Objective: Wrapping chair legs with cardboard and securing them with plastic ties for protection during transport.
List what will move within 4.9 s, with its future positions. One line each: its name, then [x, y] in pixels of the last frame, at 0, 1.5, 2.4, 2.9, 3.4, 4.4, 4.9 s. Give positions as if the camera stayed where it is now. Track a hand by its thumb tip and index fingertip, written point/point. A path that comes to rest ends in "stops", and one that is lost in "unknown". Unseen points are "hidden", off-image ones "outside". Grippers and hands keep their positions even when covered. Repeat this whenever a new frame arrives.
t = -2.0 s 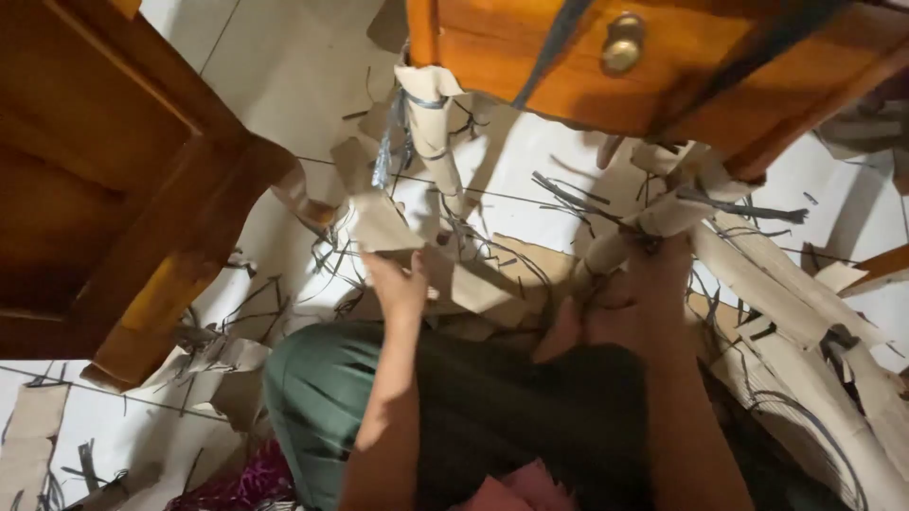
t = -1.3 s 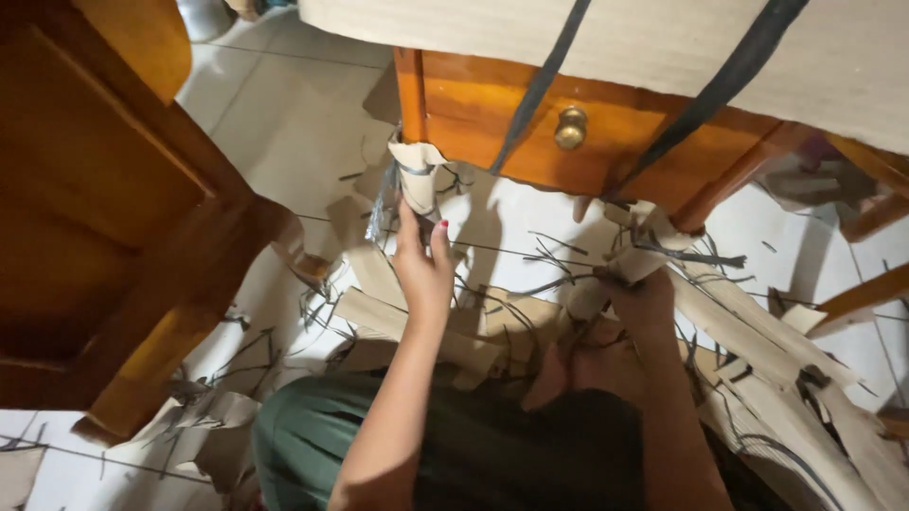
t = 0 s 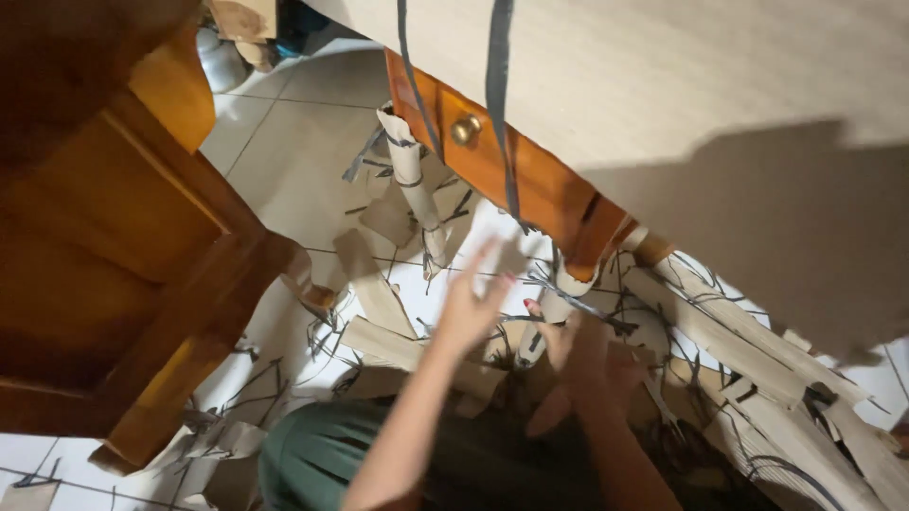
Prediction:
orange wooden side table with drawer: [518, 149] [541, 138] [532, 144] [413, 144] stops
short corrugated cardboard strip: hidden hidden hidden [692, 326] [692, 326] [702, 308] [710, 390]
black plastic tie with frayed ends: [547, 321] [641, 236] [587, 318] [638, 395] [685, 416] [777, 364] [726, 457]
left hand: [509, 275]/[496, 236] [530, 283]/[495, 265] [458, 267]/[414, 254] [629, 415]/[634, 409] [720, 428]/[729, 432] [727, 394]/[730, 386] [742, 416]/[742, 377]
right hand: [533, 330]/[547, 325] [627, 227]/[643, 210] [596, 316]/[635, 303] [657, 400]/[663, 398] [674, 400]/[677, 411] [790, 374]/[803, 370] [794, 425]/[791, 410]

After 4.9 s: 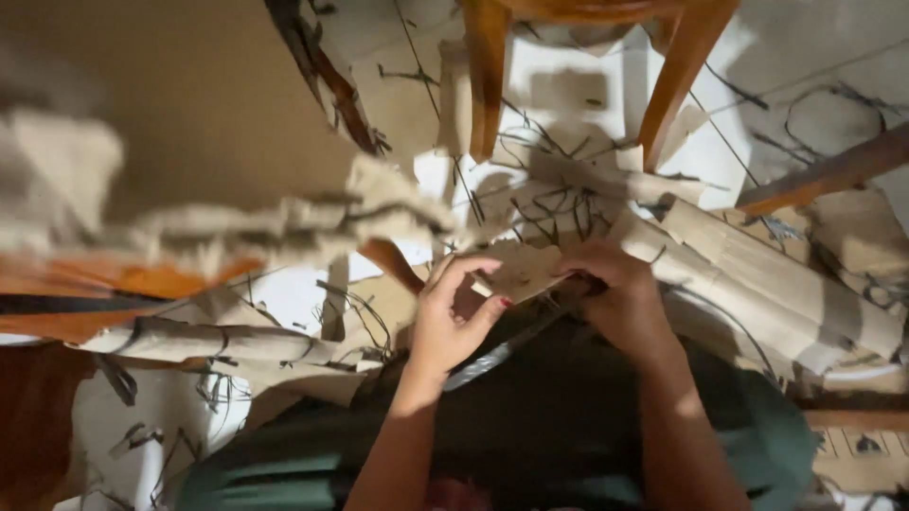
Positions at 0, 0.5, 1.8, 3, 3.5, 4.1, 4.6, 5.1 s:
short corrugated cardboard strip: [523, 273] [505, 299] [409, 353] [410, 266] [426, 242] [339, 287] [447, 280] [461, 242]
black plastic tie with frayed ends: [518, 341] hidden [546, 299] [444, 329] [453, 262] [443, 306] [499, 272] [385, 308]
left hand: [511, 300]/[497, 265] [544, 348]/[519, 336] [357, 399]/[356, 383] [346, 332]/[303, 284] [367, 275]/[357, 267] [236, 319]/[229, 312] [371, 325]/[382, 315] [419, 303]/[388, 278]
right hand: [571, 280]/[553, 272] [599, 307]/[650, 294] [563, 294]/[539, 279] [404, 290]/[418, 301] [424, 238]/[424, 236] [427, 346]/[452, 292] [494, 273]/[513, 258] [398, 328]/[402, 304]

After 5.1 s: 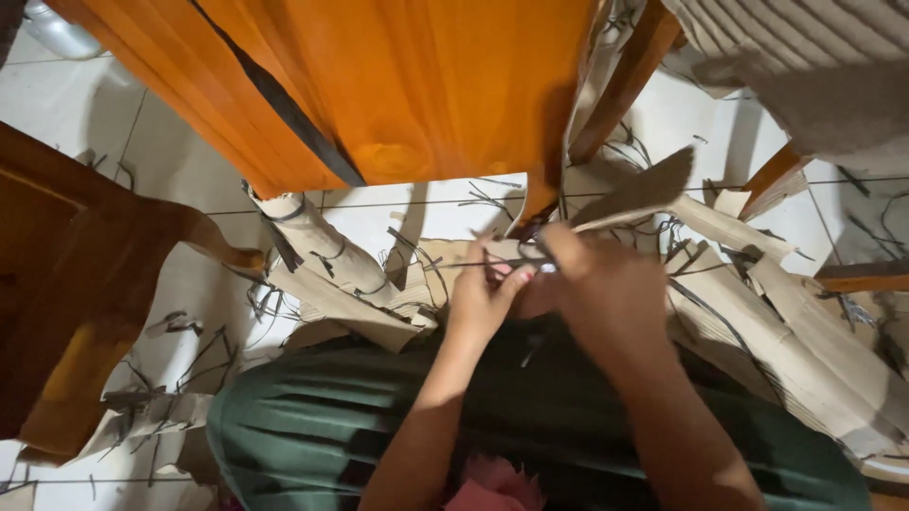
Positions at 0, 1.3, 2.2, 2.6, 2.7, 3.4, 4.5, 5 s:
short corrugated cardboard strip: [575, 224] [521, 221] [533, 204] [535, 214] [536, 214] [535, 222] [532, 223] [528, 217]
black plastic tie with frayed ends: [528, 258] [517, 254] [517, 258] [526, 245] [526, 249] [478, 301] [544, 246] [530, 228]
left hand: [530, 268]/[499, 237] [491, 257]/[477, 238] [520, 225]/[518, 206] [514, 194]/[523, 188] [516, 195]/[526, 189] [513, 192]/[532, 180] [516, 196]/[528, 178] [524, 189]/[526, 186]
right hand: [533, 281]/[549, 258] [543, 259]/[556, 232] [555, 223]/[553, 243] [553, 219]/[548, 236] [553, 211]/[547, 217] [600, 233]/[588, 219] [572, 190]/[565, 205] [566, 200]/[566, 242]

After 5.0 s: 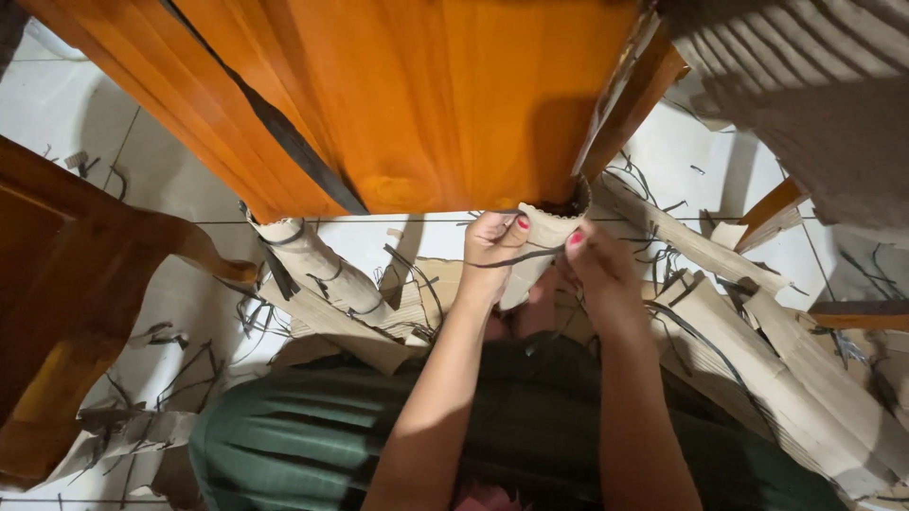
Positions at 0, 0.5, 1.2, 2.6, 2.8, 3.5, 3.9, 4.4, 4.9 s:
short corrugated cardboard strip: [537, 253] [549, 248] [557, 244] stops
black plastic tie with frayed ends: [533, 255] [545, 256] [578, 268] [529, 284] [527, 274] [547, 265] [574, 255] [560, 252] [564, 265]
left hand: [527, 216]/[529, 212] [511, 215]/[511, 222] [530, 269]/[517, 290] [537, 271]/[550, 259] [512, 267]/[538, 257] [568, 304]/[571, 310] [541, 254]/[553, 244] [554, 238]/[561, 240] [551, 240]/[561, 247]
right hand: [571, 231]/[569, 274] [563, 255]/[571, 211] [547, 265]/[543, 279] [546, 265]/[551, 246] [537, 256]/[544, 252] [554, 314]/[545, 248] [557, 239]/[561, 244] [554, 250]/[575, 257] [573, 262]/[564, 247]

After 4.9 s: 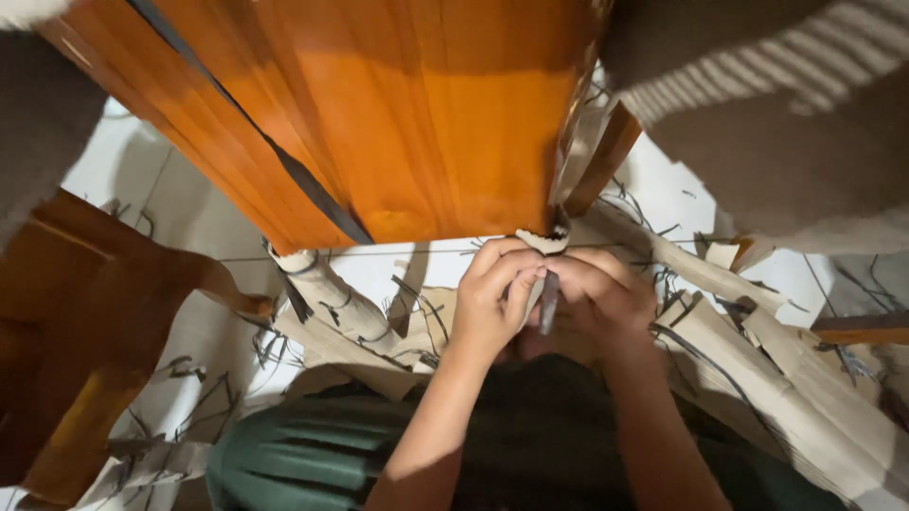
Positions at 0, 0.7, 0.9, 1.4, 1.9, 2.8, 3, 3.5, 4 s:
black plastic tie with frayed ends: [550, 284] [544, 281] [544, 273] [532, 263] [528, 269] [535, 262] [544, 266] [534, 274] [552, 261]
left hand: [536, 262]/[546, 268] [531, 267]/[533, 270] [525, 265]/[530, 272] [530, 269]/[532, 265] [507, 258]/[522, 263] [529, 265]/[523, 280] [539, 261]/[535, 271] [548, 267]/[546, 260] [539, 267]/[546, 268]
right hand: [557, 282]/[548, 268] [561, 271]/[541, 263] [560, 275]/[543, 272] [544, 273]/[531, 272] [543, 281]/[542, 291] [563, 253]/[557, 263] [563, 253]/[557, 263] [526, 308]/[531, 301] [556, 270]/[557, 260]

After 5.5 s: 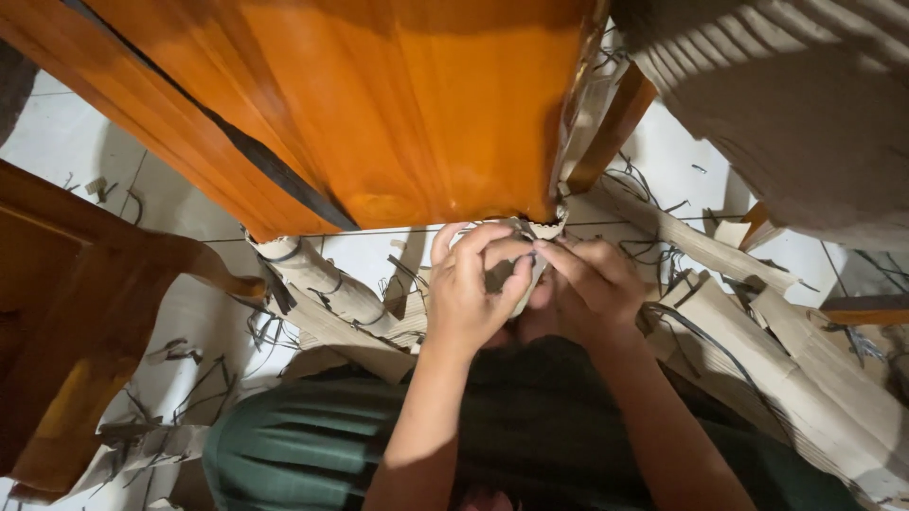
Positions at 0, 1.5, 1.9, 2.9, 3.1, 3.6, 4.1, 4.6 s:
thin black plastic tie: hidden hidden hidden [514, 351] [521, 347] [521, 320] [563, 312] [550, 228]
left hand: [528, 257]/[515, 242] [492, 242]/[462, 237] [447, 321]/[461, 314] [508, 374]/[496, 351] [517, 345]/[506, 316] [491, 308]/[491, 299] [451, 307]/[453, 295] [460, 225]/[467, 209]
right hand: [543, 260]/[548, 265] [567, 251]/[581, 224] [577, 323]/[582, 307] [532, 350]/[534, 346] [522, 349]/[525, 340] [558, 331]/[556, 321] [671, 319]/[663, 308] [595, 224]/[595, 222]

